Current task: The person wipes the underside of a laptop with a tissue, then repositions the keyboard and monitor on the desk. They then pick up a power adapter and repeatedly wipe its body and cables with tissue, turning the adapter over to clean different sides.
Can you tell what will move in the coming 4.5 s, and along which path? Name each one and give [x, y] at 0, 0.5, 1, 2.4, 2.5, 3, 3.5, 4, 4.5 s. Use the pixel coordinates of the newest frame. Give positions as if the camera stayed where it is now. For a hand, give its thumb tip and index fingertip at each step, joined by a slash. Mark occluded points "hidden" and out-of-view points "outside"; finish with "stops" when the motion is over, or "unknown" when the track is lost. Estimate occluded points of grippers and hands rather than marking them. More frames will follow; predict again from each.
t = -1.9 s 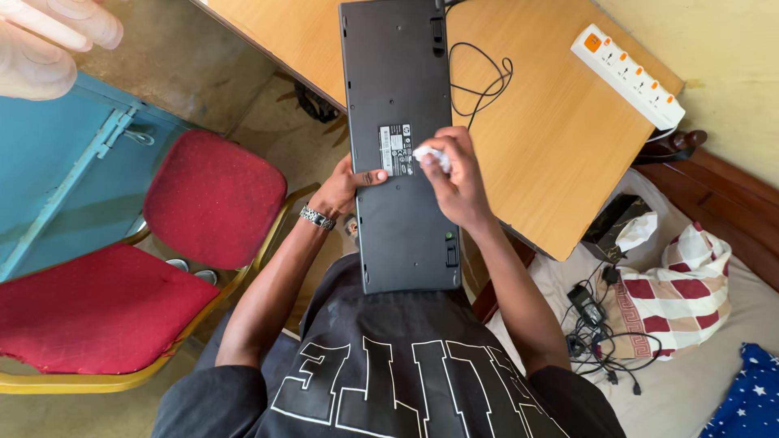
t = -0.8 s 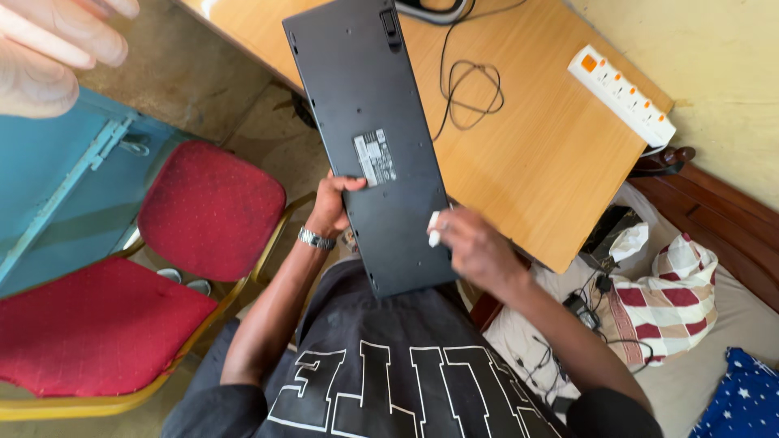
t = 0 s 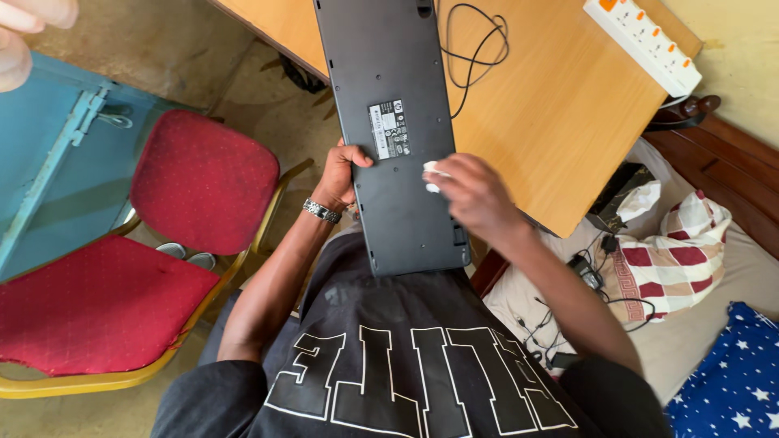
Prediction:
black and silver keyboard: [397, 127] [394, 126] [389, 116] [439, 73] [434, 95] [374, 87] [330, 65] [332, 70] [340, 50]
small crumpled tissue wad: [431, 176] [387, 198] [417, 29] [497, 140] [498, 139] [509, 133] stops
left hand: [366, 162]/[374, 134] [366, 163]/[368, 135] [369, 166]/[370, 142] [376, 113]/[417, 69] [377, 121]/[421, 86] [353, 107]/[392, 92] [308, 81]/[339, 45] [246, 25]/outside [249, 52]/[270, 33]
right hand: [446, 211]/[425, 203] [396, 194]/[386, 187] [427, 58]/[411, 44] [495, 157]/[499, 143] [492, 155]/[505, 138] [469, 117]/[464, 106] [412, 106]/[420, 91] [421, 105]/[433, 95] [425, 128]/[412, 103]

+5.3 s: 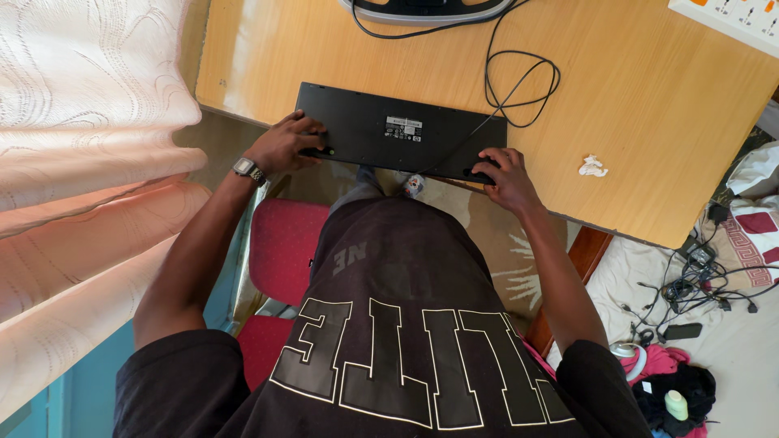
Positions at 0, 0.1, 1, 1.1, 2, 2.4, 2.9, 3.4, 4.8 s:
black and silver keyboard: [402, 133] [400, 137] [397, 144] [398, 141] [391, 156] [389, 145] [382, 141] [382, 141] [393, 124]
black computer monitor: [426, 8] [426, 8] [426, 8] [426, 8] [426, 8] [426, 8] [426, 8] outside [419, 17]
left hand: [318, 165]/[321, 151] [317, 168]/[320, 154] [306, 165]/[301, 147] [307, 158]/[300, 139] [309, 120]/[306, 114] [313, 114]/[306, 111] [288, 58]/[217, 45] outside [307, 91]/[301, 75]
right hand: [490, 187]/[477, 173] [488, 189]/[477, 174] [483, 187]/[489, 178] [487, 179]/[497, 169] [435, 124]/[440, 127] [427, 104]/[432, 106] [524, 73]/[559, 66] [607, 60]/[676, 35] [467, 153]/[492, 145]

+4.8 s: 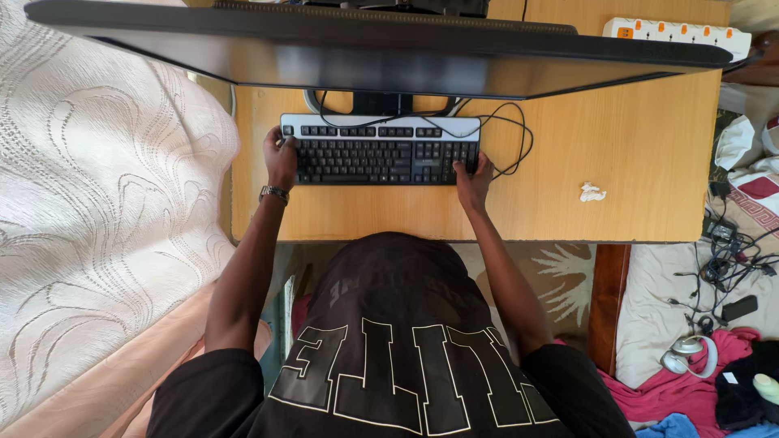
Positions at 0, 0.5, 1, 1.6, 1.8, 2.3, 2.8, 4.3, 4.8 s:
black and silver keyboard: [380, 151] [380, 143] [375, 147] [362, 147] [367, 144] [593, 203] stops
small crumpled tissue wad: [592, 192] [592, 192] [592, 192] [592, 192] [592, 192] [592, 192] [592, 192] outside outside
left hand: [294, 138]/[286, 125] [351, 122]/[358, 115] [358, 99]/[355, 85] [380, 179]/[368, 108] [376, 188]/[378, 112] [430, 189]/[454, 159] [507, 134]/[529, 117] [733, 316]/[728, 318] [746, 338]/[740, 325]
right hand: [455, 161]/[477, 148] [450, 169]/[479, 148] [447, 174]/[475, 150] [438, 179]/[465, 149] [438, 174]/[466, 146] [457, 172]/[480, 157] [509, 168]/[530, 161] [745, 352]/[747, 341] [773, 352]/outside

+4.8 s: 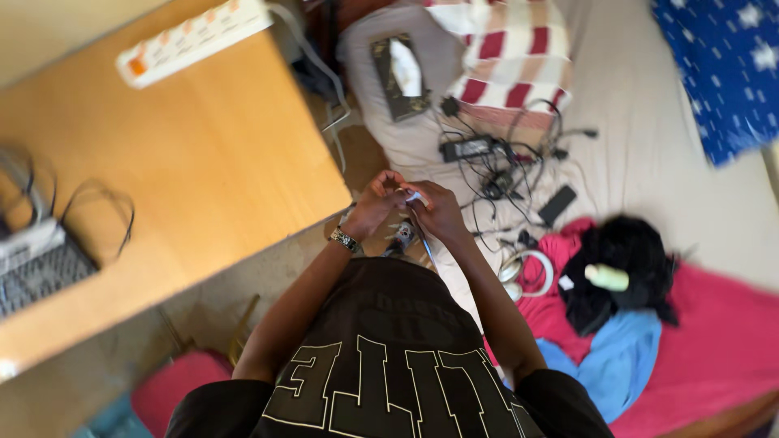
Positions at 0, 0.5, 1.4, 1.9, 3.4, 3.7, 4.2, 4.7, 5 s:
small crumpled tissue wad: [411, 196] [405, 171] [374, 154] [391, 154] [343, 193] stops
black power adapter with cable: [467, 148] [467, 148] [467, 148] [467, 148] [467, 148] [467, 148] [467, 148] [467, 148] [551, 176]
left hand: [407, 193]/[402, 181] [385, 178]/[382, 177] [328, 169]/[328, 173] [388, 192]/[393, 189] [411, 135]/[424, 136] [486, 158]/[497, 168] [570, 184]/[568, 195] [566, 186]/[561, 180] [537, 189]/[541, 164]
right hand: [406, 202]/[403, 183] [399, 178]/[403, 169] [373, 162]/[369, 148] [388, 146]/[382, 138] [477, 163]/[471, 150] [573, 225]/[561, 207] [613, 225]/[597, 213] [597, 202]/[584, 199] [581, 191]/[571, 190]

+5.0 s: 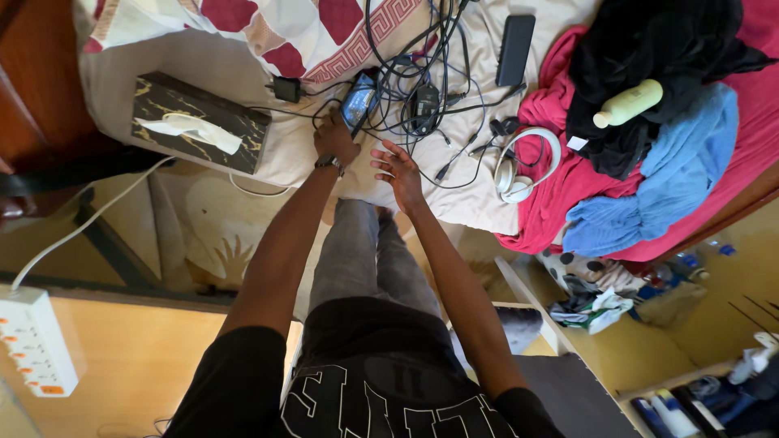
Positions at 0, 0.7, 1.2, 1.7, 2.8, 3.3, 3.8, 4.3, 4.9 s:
black power adapter with cable: [358, 102] [345, 202] outside outside outside outside outside outside outside
flat white tissue sheet: [191, 130] [191, 130] [191, 130] [191, 130] [191, 130] [191, 130] [163, 89] [142, 117] [32, 371]
left hand: [357, 145]/[330, 105] [306, 218]/[352, 211] outside outside outside outside outside outside/[14, 437] outside
right hand: [390, 156]/[384, 143] [397, 188]/[370, 180] outside outside outside [80, 353]/[72, 331] [80, 205]/[82, 192] [65, 235]/[76, 224] outside

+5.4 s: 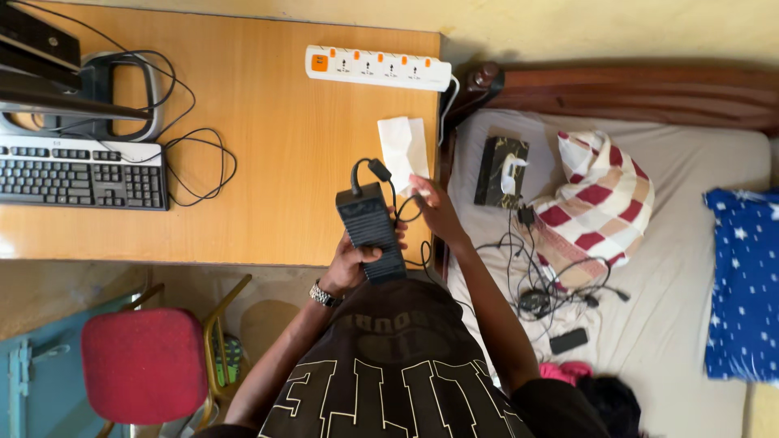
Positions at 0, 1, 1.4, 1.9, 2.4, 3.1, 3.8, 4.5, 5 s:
black power adapter with cable: [371, 234] [531, 387] outside outside outside [54, 379] [286, 256] [318, 208] [305, 199]
flat white tissue sheet: [403, 152] [490, 191] [490, 191] [490, 191] [490, 191] [490, 191] [490, 191] [490, 191] [420, 144]
left hand: [376, 257]/[388, 208] [507, 409]/[552, 384] outside outside outside outside [301, 261]/[299, 246] [326, 212]/[318, 198] [308, 208]/[314, 185]
right hand: [414, 196]/[412, 180] outside/[663, 435] outside outside outside [382, 386]/[384, 385] [356, 231]/[369, 237] [381, 206]/[375, 190] [429, 168]/[434, 153]

